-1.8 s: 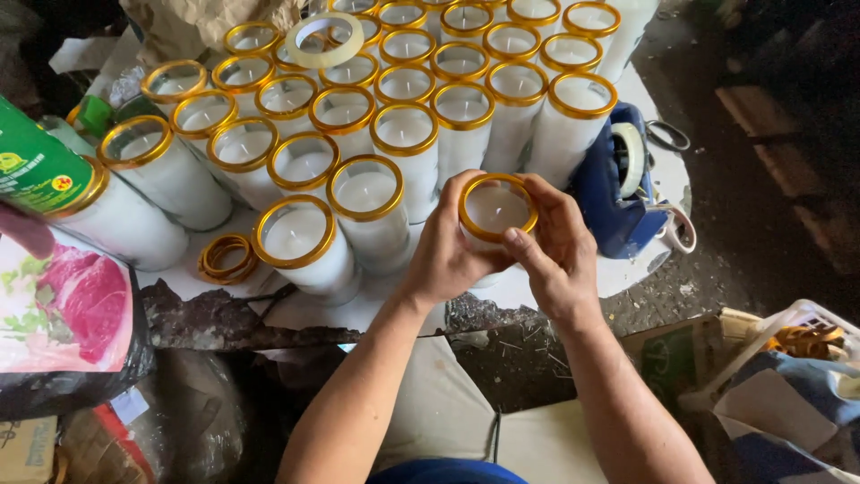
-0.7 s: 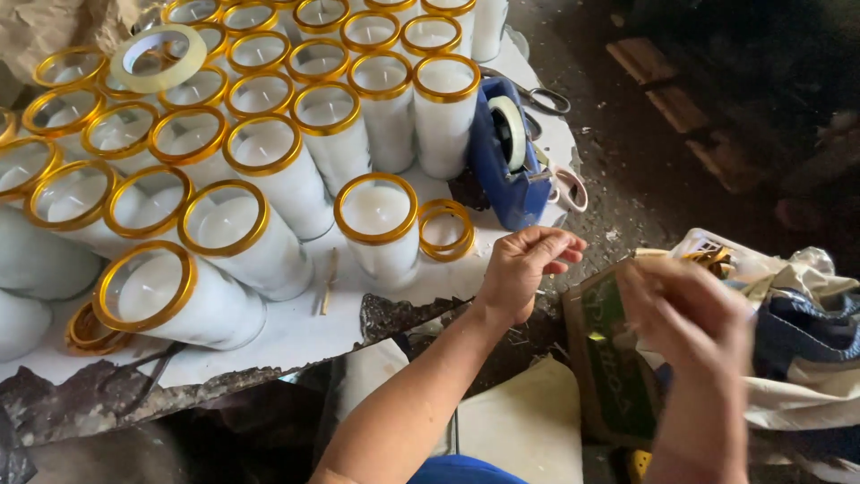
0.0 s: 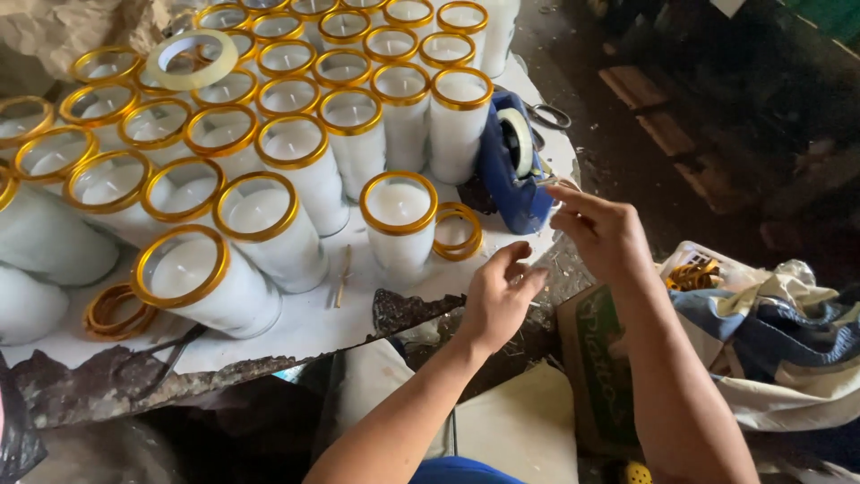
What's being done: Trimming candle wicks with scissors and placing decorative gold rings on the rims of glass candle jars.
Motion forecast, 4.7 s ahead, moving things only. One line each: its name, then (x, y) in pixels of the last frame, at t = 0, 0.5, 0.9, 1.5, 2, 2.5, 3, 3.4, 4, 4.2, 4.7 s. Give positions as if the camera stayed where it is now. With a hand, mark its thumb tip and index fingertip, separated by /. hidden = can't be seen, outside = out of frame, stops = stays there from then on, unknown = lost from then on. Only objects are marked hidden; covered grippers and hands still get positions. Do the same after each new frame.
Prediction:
white candle in glass jar: (400, 226) (400, 226) (400, 226) (400, 226) (401, 218) (394, 219) (400, 226) (397, 236) (396, 234) (399, 240) (283, 328)
left hand: (548, 267)/(529, 247) (451, 273)/(451, 272) (332, 233)/(342, 233) (386, 245)/(370, 210) (415, 240)/(392, 216) (425, 243)/(361, 170) (421, 262)/(395, 172) (415, 266)/(409, 185) (428, 276)/(364, 196) (434, 271)/(375, 196) (329, 363)/(257, 290)
right hand: (560, 218)/(545, 191) (498, 275)/(477, 250) (559, 331)/(572, 300) (534, 322)/(541, 287) (449, 169)/(439, 139) (467, 289)/(459, 281) (421, 235)/(417, 222) (450, 225)/(457, 223) (444, 188)/(431, 183) (430, 200)/(421, 193) (378, 269)/(359, 264)

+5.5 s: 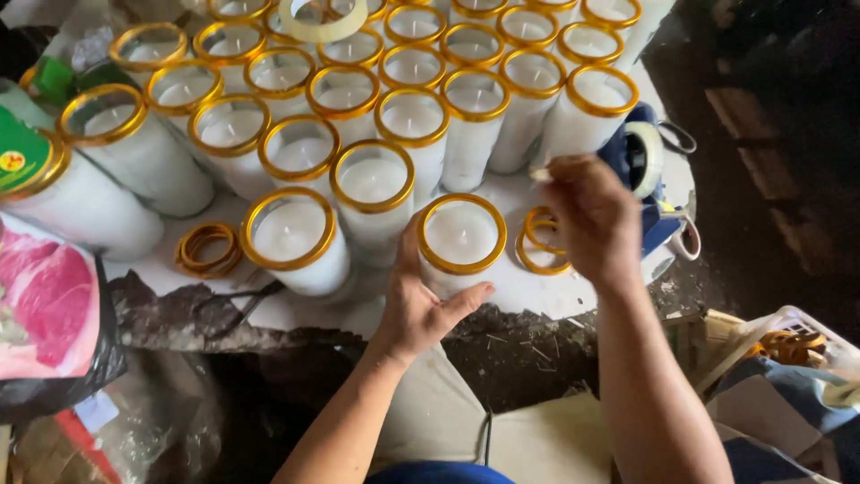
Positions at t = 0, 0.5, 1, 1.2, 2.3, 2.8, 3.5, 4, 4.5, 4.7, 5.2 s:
white candle in glass jar: (460, 249) (469, 215) (499, 183) (522, 143) stops
white candle in glass jar: (650, 24) (650, 24) (650, 24) (650, 24) (650, 24) (649, 20) (581, 211) (517, 223) (518, 218) (525, 213) (534, 220)
white-handled scissors: (684, 234) (684, 234) (684, 234) (684, 234) (684, 234) (684, 234) (684, 234) (684, 234) (664, 212) (669, 227) (679, 279)
gold ring: (546, 230) (546, 230) (540, 233) (547, 226) (461, 256) (467, 262) (433, 279) (433, 277) (426, 280) stops
thin wooden wick stick: (542, 175) (484, 72) outside outside outside outside hidden hidden hidden hidden hidden
thin wooden wick stick: hidden hidden hidden outside outside outside (598, 83) (523, 196) (529, 195) (533, 190) (545, 199)
left hand: (487, 286)/(432, 205) (489, 260)/(434, 191) (496, 237)/(449, 198) (495, 226)/(462, 208) (484, 272)/(469, 277) (479, 271)/(460, 279) (447, 273)/(427, 290) (450, 275)/(436, 270) (522, 264)/(465, 190) (529, 263)/(470, 187) (553, 267)/(491, 200)
right hand: (542, 184)/(547, 177) outside (529, 263)/(536, 246) (533, 255)/(534, 239) (666, 25)/outside (655, 20)/(671, 14) (647, 228)/(665, 199) (546, 251)/(556, 203) (664, 231)/(670, 226) (677, 236)/(680, 224) (733, 331)/(692, 292)

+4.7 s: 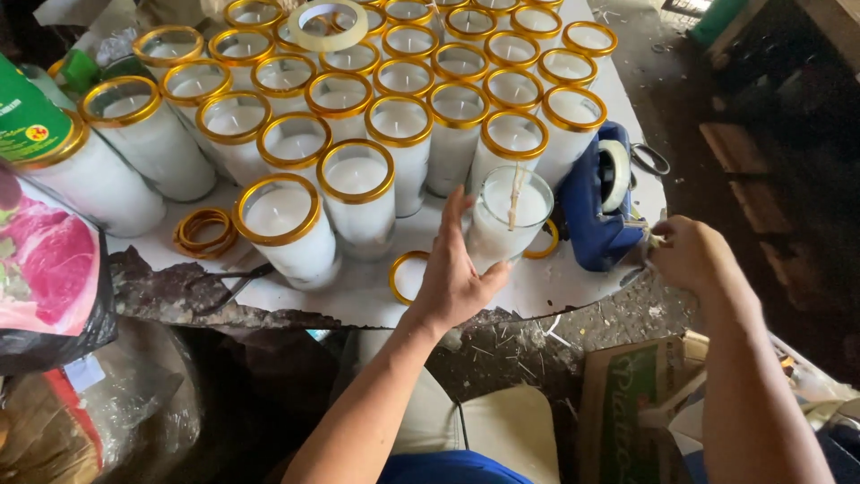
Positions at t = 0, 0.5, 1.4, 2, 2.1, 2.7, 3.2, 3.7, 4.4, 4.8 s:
white candle in glass jar: (508, 218) (516, 225) (515, 234) (515, 234) (515, 234) (515, 234) (515, 234) (515, 228) (497, 346) (494, 342)
white-handled scissors: (648, 245) (643, 284) (613, 251) (608, 239) (608, 242) (775, 183) (640, 226) (655, 242) stops
gold ring: (540, 238) (540, 238) (540, 238) (540, 238) (540, 238) (540, 238) (540, 238) (547, 244) (557, 252) (519, 315)
thin wooden wick stick: (515, 196) (526, 206) (532, 203) (537, 199) (540, 199) (477, 176) hidden hidden (453, 243) (453, 243)
left hand: (509, 264)/(459, 190) (531, 269)/(477, 204) (502, 212)/(496, 167) (506, 202)/(506, 196) (508, 203)/(509, 193) (446, 199)/(450, 191) (458, 240)/(458, 211) (510, 288)/(466, 227) (493, 353)/(501, 350) (471, 320)/(496, 339)
right hand: (653, 252)/(657, 241) (684, 330)/(651, 293) (643, 294)/(621, 249) (638, 277)/(614, 238) (641, 281)/(613, 238) (776, 242)/(766, 211) (648, 246)/(639, 238) (536, 252)/(539, 257) (555, 283)/(553, 271) (531, 350)/(520, 336)

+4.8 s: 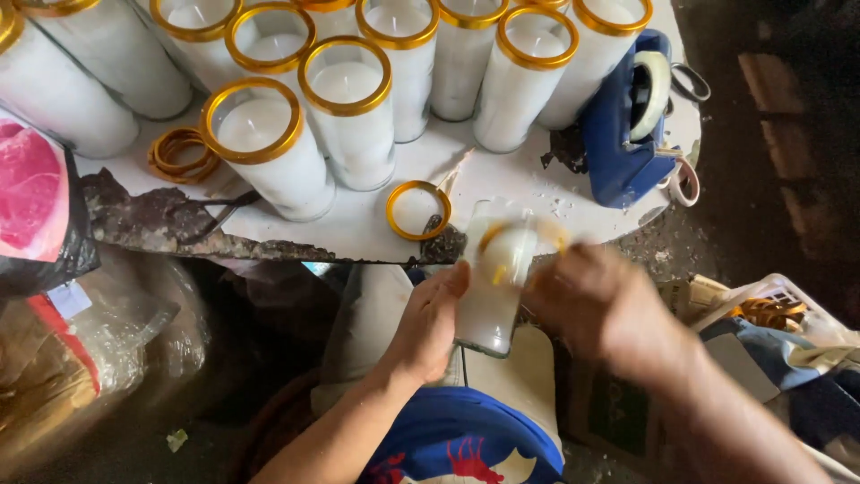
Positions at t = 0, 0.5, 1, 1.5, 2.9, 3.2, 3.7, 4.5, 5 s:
white candle in glass jar: (493, 280) (484, 272) (483, 269) (489, 286) (528, 178) (516, 183) (369, 290) (340, 367) (329, 371)
gold ring: (521, 251) (524, 223) (577, 138) (543, 167) hidden (541, 180) stops
small black nippers: (222, 210) (222, 210) (222, 210) (222, 210) hidden hidden hidden (212, 211) (357, 294)
left hand: (468, 255)/(495, 276) (453, 245)/(478, 266) (467, 256)/(481, 270) (470, 279)/(480, 294) (565, 226)/(487, 126) (541, 235)/(488, 161) (415, 343)/(371, 276) (348, 393)/(308, 348) (337, 406)/(316, 345)
right hand: (532, 287)/(521, 272) (531, 258)/(520, 259) (564, 198)/(558, 201) (572, 203)/(559, 189) (563, 193)/(565, 197) (760, 129)/(755, 128) (545, 233)/(539, 227) (229, 254)/(204, 245) (426, 326)/(413, 306)

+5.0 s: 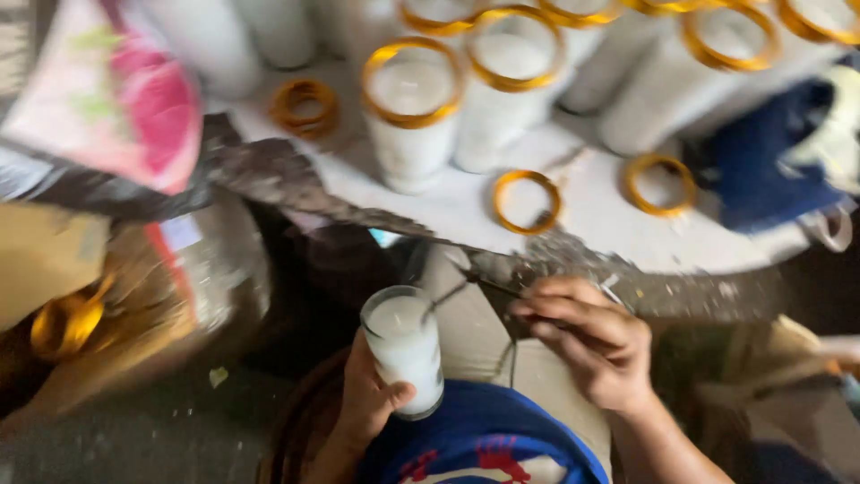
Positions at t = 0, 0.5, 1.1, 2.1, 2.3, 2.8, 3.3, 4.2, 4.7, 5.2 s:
white candle in glass jar: (403, 350) (565, 353) (616, 374) (678, 420) (681, 423) (678, 423) (682, 427) stops
small black nippers: (473, 282) (682, 438) (635, 455) (690, 449) (684, 448) (687, 449) (688, 451) (688, 458) (683, 456) (681, 456)
left hand: (413, 387)/(392, 321) (562, 374)/(575, 331) (637, 404)/(628, 360) (705, 453)/(658, 404) (709, 457)/(660, 406) (705, 459)/(658, 407) (709, 462)/(660, 410) stops
right hand: (540, 329)/(530, 306) (704, 447)/(699, 445) (609, 455)/(617, 441) (662, 451)/(663, 442) (659, 456)/(659, 447) (668, 461)/(664, 472) (665, 459)/(661, 463) (663, 464)/(662, 468) (664, 463)/(659, 459) (662, 465)/(658, 461)

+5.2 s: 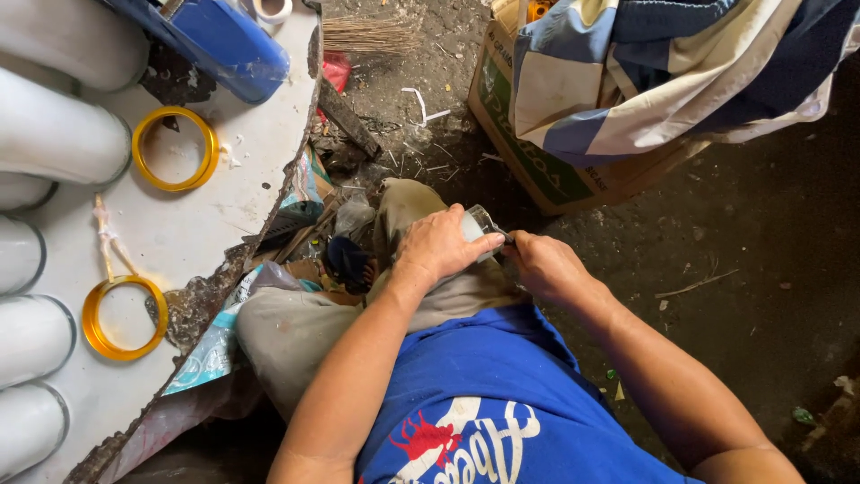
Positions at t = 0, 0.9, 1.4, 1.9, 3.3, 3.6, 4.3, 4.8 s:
white candle in glass jar: (476, 230) (475, 229) (477, 229) (476, 229) (108, 483) outside outside outside
gold ring: (125, 317) (125, 317) (125, 317) (125, 317) (125, 317) (116, 308) outside outside
small black nippers: (503, 237) (502, 233) (509, 231) (504, 234) (93, 292) (47, 307) stops
left hand: (504, 239)/(461, 230) (505, 237)/(462, 227) (506, 238)/(463, 227) (506, 237)/(463, 227) outside/(42, 451) outside (4, 357)/outside outside
right hand: (507, 252)/(511, 244) (506, 252)/(516, 249) (510, 249)/(525, 258) (506, 254)/(519, 254) (179, 256)/(148, 231) (101, 309)/(61, 335) outside outside

